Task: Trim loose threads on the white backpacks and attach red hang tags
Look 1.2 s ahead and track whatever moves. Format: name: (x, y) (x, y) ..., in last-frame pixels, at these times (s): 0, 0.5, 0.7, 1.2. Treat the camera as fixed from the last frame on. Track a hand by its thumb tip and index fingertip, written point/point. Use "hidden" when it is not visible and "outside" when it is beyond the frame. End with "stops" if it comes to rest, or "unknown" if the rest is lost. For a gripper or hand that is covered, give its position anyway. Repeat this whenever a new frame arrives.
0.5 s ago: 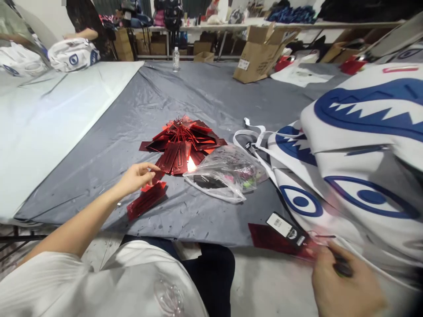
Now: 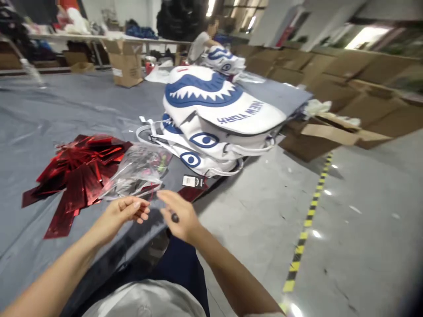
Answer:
black thread snips: (174, 217) (207, 189) (234, 162) (238, 157)
red hang tag with barcode label: (193, 188) (188, 207) (195, 190) (195, 190)
left hand: (141, 204)/(146, 206) (192, 177)/(194, 182) (204, 155)/(206, 154) (221, 148)/(225, 150)
right hand: (167, 207)/(157, 195) (198, 180)/(194, 176) (229, 156)/(223, 149) (232, 150)/(226, 149)

